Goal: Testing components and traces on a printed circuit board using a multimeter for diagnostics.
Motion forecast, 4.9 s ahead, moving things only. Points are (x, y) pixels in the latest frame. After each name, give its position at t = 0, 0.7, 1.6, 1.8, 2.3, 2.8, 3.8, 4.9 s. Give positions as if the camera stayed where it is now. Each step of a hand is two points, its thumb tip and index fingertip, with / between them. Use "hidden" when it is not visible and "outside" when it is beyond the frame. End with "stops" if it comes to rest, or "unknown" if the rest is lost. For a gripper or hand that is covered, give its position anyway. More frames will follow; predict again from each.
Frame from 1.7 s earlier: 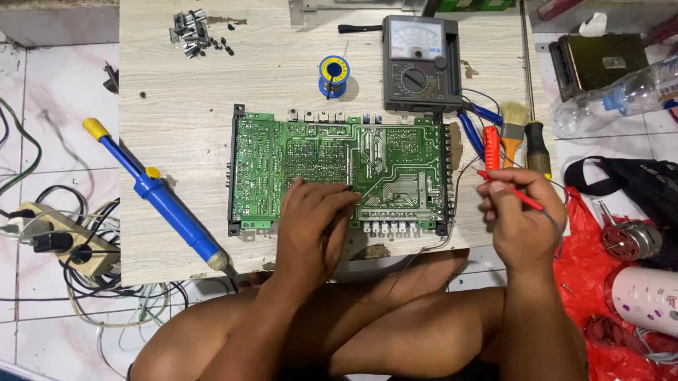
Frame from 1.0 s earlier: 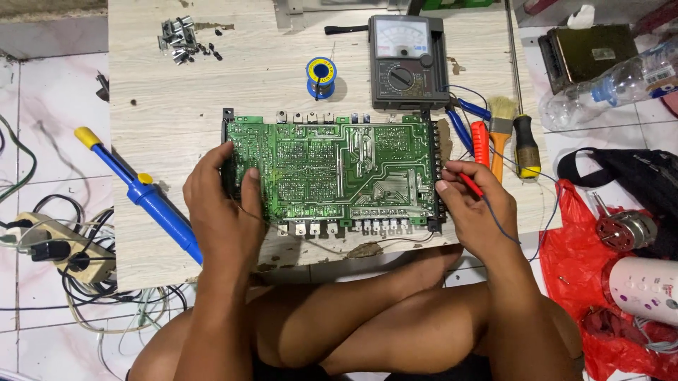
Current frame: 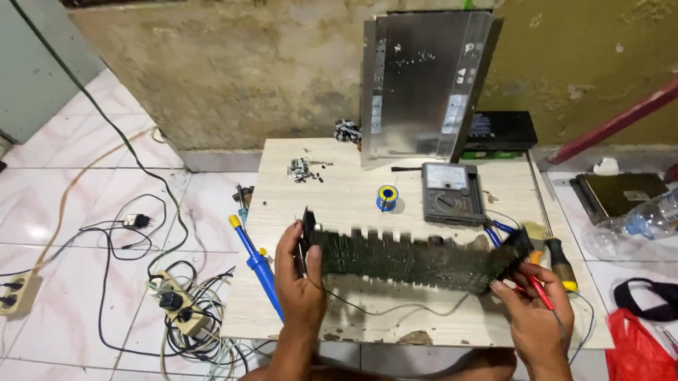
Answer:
printed circuit board: (411, 260) (413, 258) (401, 256) (398, 256) (390, 254) (393, 250) (390, 248) (399, 246)
red multimeter probe: (540, 291) (530, 286) (446, 318) hidden hidden hidden (437, 290) (421, 274)
left hand: (316, 250)/(303, 227) (333, 259)/(304, 233) (327, 252)/(303, 220) (325, 250)/(302, 222) (323, 247)/(301, 225) (327, 240)/(302, 219) (326, 232)/(296, 212) (327, 231)/(301, 211)
right hand: (499, 290)/(521, 269) (491, 276)/(516, 259) (455, 312)/(432, 303) (424, 298)/(410, 280) (402, 281)/(400, 268) (400, 277)/(399, 263) (457, 264)/(435, 264) (414, 273)/(409, 271)

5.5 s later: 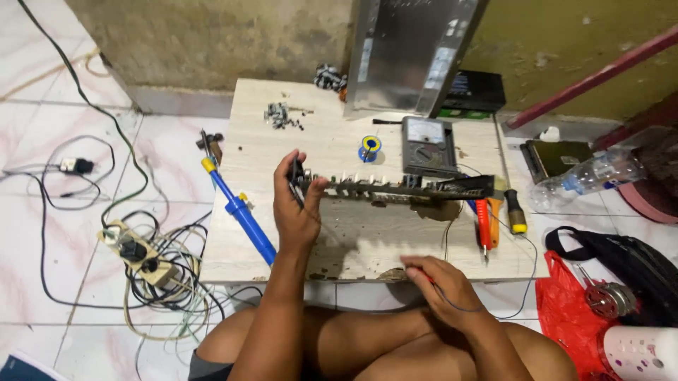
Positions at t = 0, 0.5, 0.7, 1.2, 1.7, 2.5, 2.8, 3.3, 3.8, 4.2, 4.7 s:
printed circuit board: (392, 190) (397, 216) (393, 220) (384, 228) (373, 223) stops
red multimeter probe: (455, 236) (517, 262) (499, 247) (484, 256) (469, 262) (486, 261) (480, 225) (417, 219) (409, 223) (406, 221) (402, 220)
black multimeter probe: (296, 193) (312, 244) (306, 239) hidden hidden hidden hidden (343, 220) (354, 220) stops
left hand: (325, 179)/(298, 153) (332, 236)/(310, 201) (337, 247)/(318, 213) (317, 264)/(321, 243) (447, 347)/(432, 279) (354, 296)/(363, 279) (366, 262)/(370, 242) (350, 224)/(355, 206) (361, 220)/(362, 209) (363, 217)/(364, 208) (366, 217)/(368, 211)
right hand: (410, 275)/(403, 262) (500, 247)/(505, 239) (488, 237)/(486, 231) (473, 237)/(467, 236) (452, 251)/(452, 247) (478, 282)/(473, 241) (469, 228)/(465, 207) (409, 223)/(408, 212) (401, 226)/(400, 217) (397, 223)/(398, 217) (396, 218)/(392, 216)

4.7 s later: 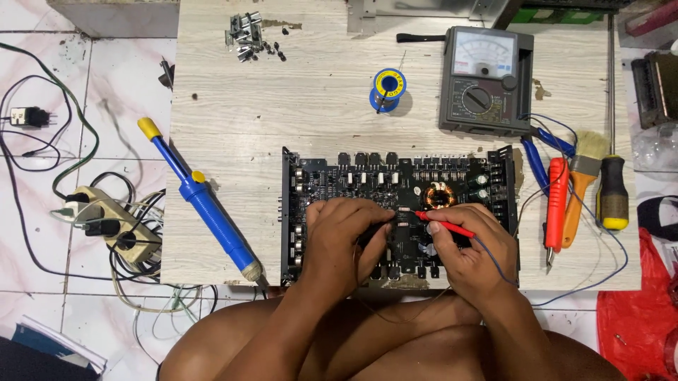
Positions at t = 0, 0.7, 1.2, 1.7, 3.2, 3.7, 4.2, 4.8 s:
red multimeter probe: (447, 224) (452, 227) (447, 226) (446, 226) (450, 227) (459, 227) (455, 239) (450, 237)
left hand: (389, 225)/(394, 214) (388, 225)/(394, 217) (389, 226)/(393, 220) (389, 227)/(393, 219) (393, 233)/(395, 219) (391, 225)/(398, 217) (388, 234)/(392, 229) (388, 234)/(392, 228)
right hand: (438, 221)/(432, 215) (439, 224)/(436, 217) (436, 223)/(430, 218) (436, 225)/(431, 219) (439, 229)/(433, 220) (443, 226)/(439, 219) (441, 235)/(438, 230) (438, 233)/(433, 228)

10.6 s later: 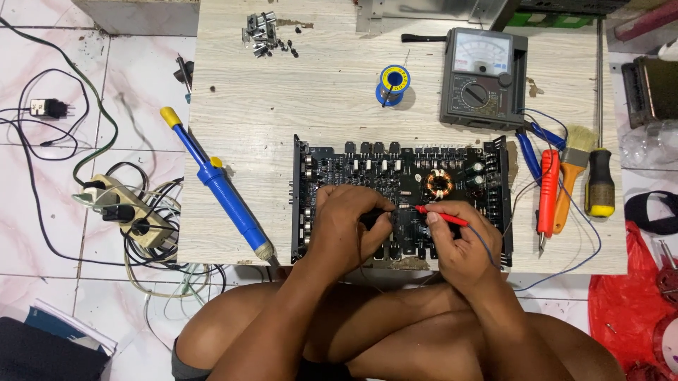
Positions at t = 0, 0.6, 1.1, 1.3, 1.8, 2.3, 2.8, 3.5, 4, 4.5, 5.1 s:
red multimeter probe: (444, 216) (439, 218) (439, 219) (438, 219) (442, 219) (437, 219) (438, 219) (438, 221) (488, 210) (509, 212) (520, 216)
black multimeter probe: (372, 216) (371, 216) (371, 215) (371, 215) (371, 214) (373, 215) (372, 217) (371, 217) (362, 205) (359, 200) (344, 212)
left hand: (386, 213)/(391, 210) (387, 213)/(391, 209) (387, 211)/(391, 208) (386, 212)/(392, 206) (385, 211)/(391, 207) (389, 213)/(391, 208) (389, 213)/(392, 209) (389, 214)/(393, 208) (380, 201)/(386, 193) (379, 196)/(381, 186) (364, 204)/(369, 192)
right hand: (430, 212)/(427, 209) (429, 214)/(422, 209) (428, 215)/(422, 210) (428, 215)/(423, 210) (431, 216)/(426, 212) (427, 217)/(422, 212) (429, 217)/(422, 213) (429, 217)/(423, 214) (473, 202)/(473, 199) (494, 197)/(496, 200) (506, 204)/(511, 203)

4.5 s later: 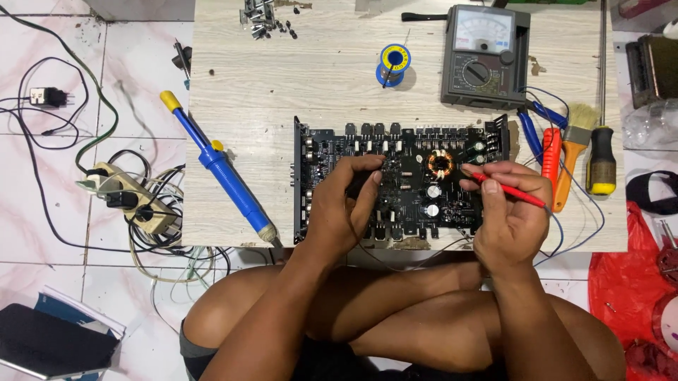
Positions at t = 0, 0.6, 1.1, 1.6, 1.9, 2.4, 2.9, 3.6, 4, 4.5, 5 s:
red multimeter probe: (510, 190) (521, 195) (533, 241) (457, 233) (439, 229) (433, 229) stops
black multimeter probe: (358, 181) (343, 193) (344, 239) (366, 234) (360, 167) (355, 164) (358, 162) (367, 229) stops
left hand: (378, 176)/(380, 166) (363, 185)/(368, 172) (366, 236)/(366, 220) (381, 230)/(394, 217) (402, 222)/(386, 176) (395, 224)/(379, 172) (391, 201)/(379, 166) (381, 233)/(382, 220) stops
right hand: (494, 176)/(497, 179) (507, 182)/(512, 181) (508, 234)/(520, 230) (435, 226)/(436, 219) (420, 224)/(420, 217) (417, 223)/(416, 219) stops

